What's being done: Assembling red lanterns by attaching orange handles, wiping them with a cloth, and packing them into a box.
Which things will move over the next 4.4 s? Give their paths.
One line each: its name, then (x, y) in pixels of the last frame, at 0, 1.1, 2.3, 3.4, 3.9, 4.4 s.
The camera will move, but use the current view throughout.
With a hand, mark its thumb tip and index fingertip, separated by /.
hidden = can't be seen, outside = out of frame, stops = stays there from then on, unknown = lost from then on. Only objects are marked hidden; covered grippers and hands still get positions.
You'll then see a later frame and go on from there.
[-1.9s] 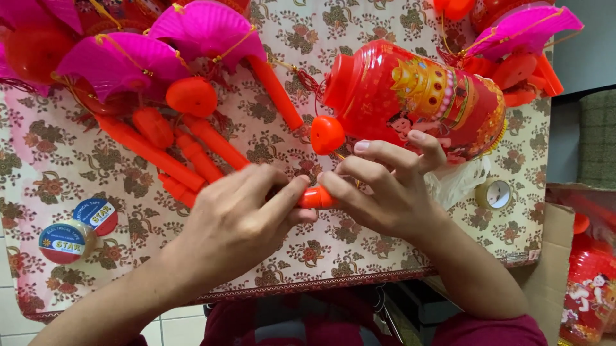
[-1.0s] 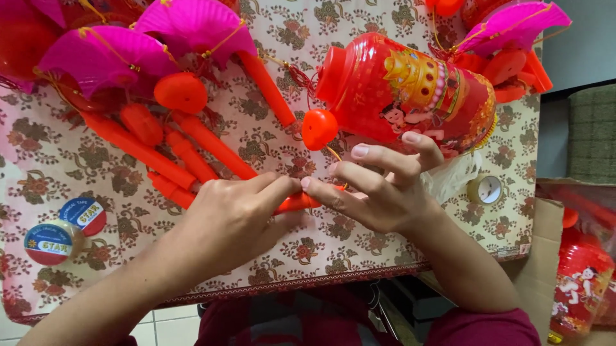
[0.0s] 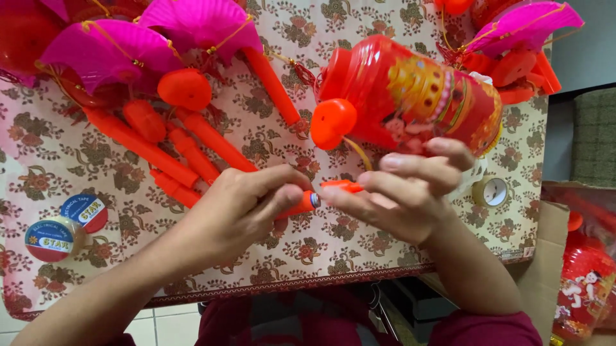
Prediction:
orange handle tube: (296, 204) (314, 220) (343, 246) (305, 246) (309, 249) (326, 257)
small orange handle cap: (342, 187) (299, 194) stops
blue and white AA battery: (314, 200) (446, 209) (420, 215) stops
left hand: (301, 192)/(309, 198) (328, 235)/(330, 207) (344, 255)/(354, 238) (324, 272)/(305, 253) (306, 270)/(312, 237) (312, 279)/(307, 232)
right hand: (313, 196)/(357, 185) (499, 235)/(502, 205) (419, 269)/(414, 258) (347, 254)/(324, 240) (349, 236)/(318, 216) (363, 251)/(350, 209)

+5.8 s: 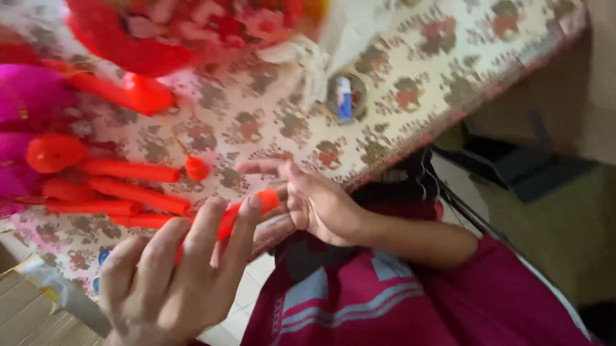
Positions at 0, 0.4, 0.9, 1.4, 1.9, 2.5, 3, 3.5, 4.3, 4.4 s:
orange handle tube: (229, 221) (239, 192) (286, 146) (270, 121) (207, 160) (238, 156) (193, 165) (84, 176) (124, 179) (120, 179)
blue and white AA battery: hidden hidden hidden (201, 170) (228, 189) (335, 108) (304, 100) (303, 102) (298, 117) (299, 117)
left hand: (262, 202)/(252, 199) (222, 222)/(146, 195) (152, 163)/(208, 120) (237, 139)/(282, 123) (231, 169)/(244, 135) (260, 167)/(236, 125) (216, 180)/(200, 142) (100, 192)/(91, 136) (140, 194)/(128, 145) (133, 197)/(122, 142)
right hand: (292, 165)/(239, 168) (284, 197)/(240, 171) (252, 169)/(249, 138) (246, 155)/(255, 119) (256, 192)/(254, 154) (346, 106)/(363, 91) (340, 117)/(325, 89) (323, 105)/(318, 62) (327, 119)/(330, 117) (323, 132)/(325, 125)

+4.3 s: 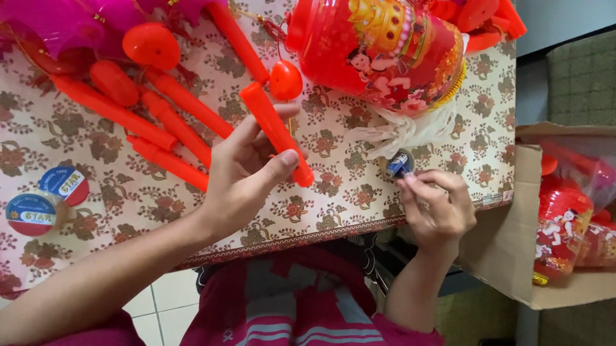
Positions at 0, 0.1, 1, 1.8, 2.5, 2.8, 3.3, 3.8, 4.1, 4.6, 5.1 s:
orange handle tube: (276, 133) (277, 131) (245, 114) (206, 109) (229, 129) (233, 131) (247, 96) (284, 112) (286, 129) (276, 127) (277, 128)
small orange handle cap: hidden hidden hidden (300, 124) (313, 125) (315, 123) (334, 117) (352, 112) (339, 123) (328, 128) (320, 128)
left hand: (294, 154)/(295, 110) (290, 153)/(295, 105) (272, 138)/(263, 103) (240, 113)/(196, 63) (265, 131)/(246, 107) (263, 139)/(241, 114) (231, 97)/(206, 54) (253, 115)/(263, 88) (283, 157)/(274, 101) (286, 161)/(274, 88) (291, 161)/(268, 102)
right hand: (402, 178)/(411, 178) (390, 184)/(402, 181) (279, 158)/(281, 155) (303, 108)/(297, 91) (301, 125)/(311, 107) (313, 125)/(308, 103) (324, 126)/(330, 97) (348, 119)/(346, 92) (336, 129)/(333, 103) (324, 131)/(324, 109) (313, 135)/(314, 109)

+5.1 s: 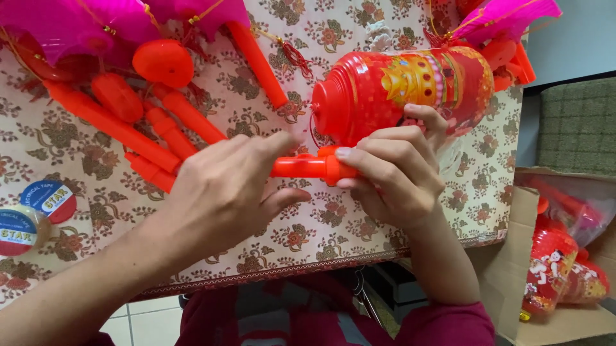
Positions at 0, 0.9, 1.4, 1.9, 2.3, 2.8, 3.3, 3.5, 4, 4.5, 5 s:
red printed lantern with heart charm: (402, 93) (402, 93) (402, 93) (368, 119) (281, 131) (286, 126) (295, 133) (308, 145) (317, 175) (351, 219) (331, 179)
orange handle tube: (298, 167) (311, 172) (268, 155) (235, 145) (225, 126) (213, 101) (217, 114) (229, 124) (245, 138) (272, 184) (250, 158)
small orange handle cap: (342, 169) (345, 175) (302, 149) hidden hidden hidden hidden hidden (237, 119) (270, 165) (241, 134)
white wiping cloth: (450, 155) (450, 155) (450, 155) (450, 155) (450, 155) (476, 126) (386, 141) (419, 142) (276, 274) (437, 154) (290, 226)
left hand: (305, 197)/(292, 139) (298, 173)/(301, 152) (278, 162)/(275, 122) (283, 220)/(254, 128) (232, 189)/(254, 191) (256, 162)/(250, 98) (270, 178)/(255, 95) (277, 190)/(260, 98) (272, 187)/(269, 124) (316, 267)/(300, 166) (302, 207)/(275, 137)
right hand: (339, 182)/(341, 154) (333, 189)/(341, 163) (381, 175)/(433, 72) (408, 224)/(447, 101) (449, 135)/(449, 109) (506, 141)/(504, 109) (375, 188)/(366, 130) (412, 145)/(415, 124) (306, 254)/(308, 244) (448, 192)/(454, 133) (309, 256)/(309, 236)

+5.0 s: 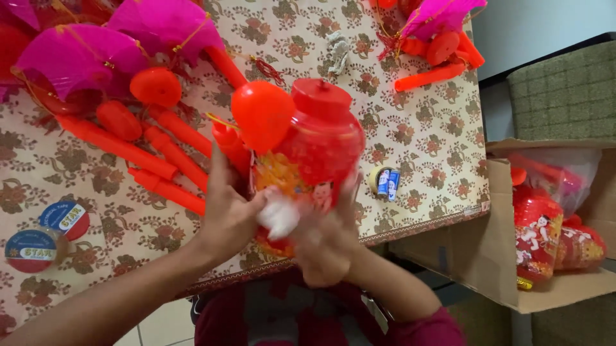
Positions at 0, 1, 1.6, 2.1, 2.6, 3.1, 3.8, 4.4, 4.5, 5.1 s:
red printed lantern with heart charm: (308, 163) (311, 180) (314, 205) (331, 211) (312, 181) (310, 177) (333, 204) (312, 189) (331, 196) (334, 188)
orange handle tube: (234, 152) (250, 149) (263, 161) (274, 173) (251, 163) (253, 157) (278, 177) (259, 157) (273, 168) (278, 182)
small orange handle cap: (223, 133) (243, 130) (257, 143) (270, 154) (242, 139) (245, 137) (276, 155) (255, 140) (269, 149) (273, 164)
white wiping cloth: (279, 213) (296, 275) (382, 131) (376, 186) (276, 260) (362, 244) (382, 239) (350, 269) (357, 266) (344, 251)
left hand: (283, 187)/(254, 133) (282, 203)/(281, 150) (288, 221)/(284, 158) (300, 224)/(310, 168) (276, 200)/(274, 151) (277, 194)/(286, 156) (311, 226)/(325, 193) (280, 198)/(305, 165) (300, 209)/(319, 167) (288, 202)/(307, 147)
right hand: (301, 239)/(297, 218) (334, 276)/(300, 274) (339, 178)/(382, 131) (382, 190)/(385, 142) (322, 299)/(284, 268) (360, 216)/(375, 148) (401, 221)/(402, 129) (366, 229)/(349, 201) (340, 278)/(328, 258) (337, 291)/(320, 250)

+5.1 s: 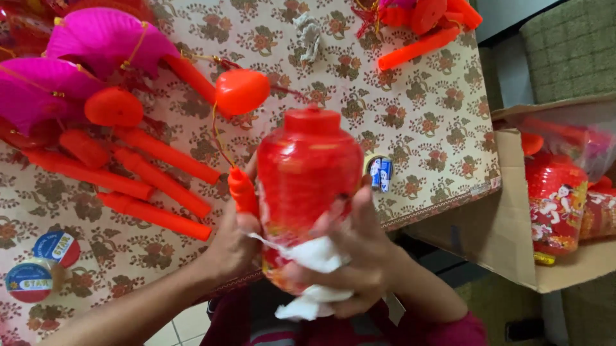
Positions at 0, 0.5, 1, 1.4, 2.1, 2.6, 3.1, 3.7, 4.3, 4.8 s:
red printed lantern with heart charm: (306, 197) (315, 225) (291, 188) (303, 223) (307, 226) (308, 208) (292, 225) (307, 214) (305, 210) (303, 206)
orange handle tube: (245, 197) (257, 206) (236, 193) (241, 211) (253, 213) (249, 202) (231, 214) (261, 212) (243, 198) (256, 204)
small orange handle cap: (238, 179) (254, 172) (226, 157) (236, 164) (250, 175) (246, 166) (229, 184) (267, 191) (243, 169) (260, 178)
white wiping cloth: (314, 269) (351, 180) (287, 273) (352, 221) (324, 225) (295, 300) (345, 226) (316, 255) (327, 273) (307, 229)
left hand: (247, 223)/(281, 151) (301, 257)/(308, 184) (265, 218)/(290, 188) (253, 212)/(286, 183) (288, 235)/(300, 207) (281, 222)/(296, 209) (242, 224)/(276, 157) (286, 230)/(280, 212) (255, 219)/(286, 201) (275, 224)/(287, 203)
right hand: (322, 303)/(298, 263) (351, 176)/(388, 112) (296, 282)/(278, 281) (360, 206)/(349, 163) (338, 218)/(340, 147) (302, 286)/(276, 276) (340, 214)/(339, 131) (309, 240)/(294, 221) (360, 237)/(340, 188) (316, 210)/(322, 157)

